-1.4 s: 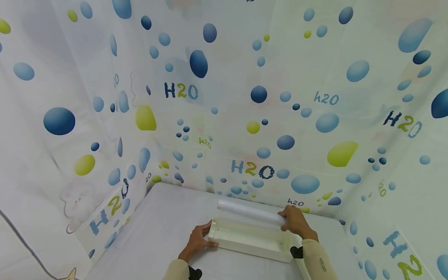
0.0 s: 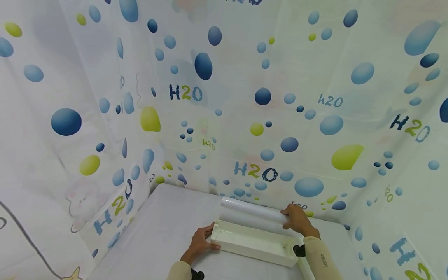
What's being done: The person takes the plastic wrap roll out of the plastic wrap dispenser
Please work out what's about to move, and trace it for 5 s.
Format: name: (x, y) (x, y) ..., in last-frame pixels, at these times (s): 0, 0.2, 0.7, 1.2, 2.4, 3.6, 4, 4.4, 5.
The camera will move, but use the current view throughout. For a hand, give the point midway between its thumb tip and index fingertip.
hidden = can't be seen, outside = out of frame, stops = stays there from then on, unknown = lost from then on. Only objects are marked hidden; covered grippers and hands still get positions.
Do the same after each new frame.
plastic wrap roll: (256, 209) (256, 210) (257, 211) (256, 210) (254, 213) (253, 217) stops

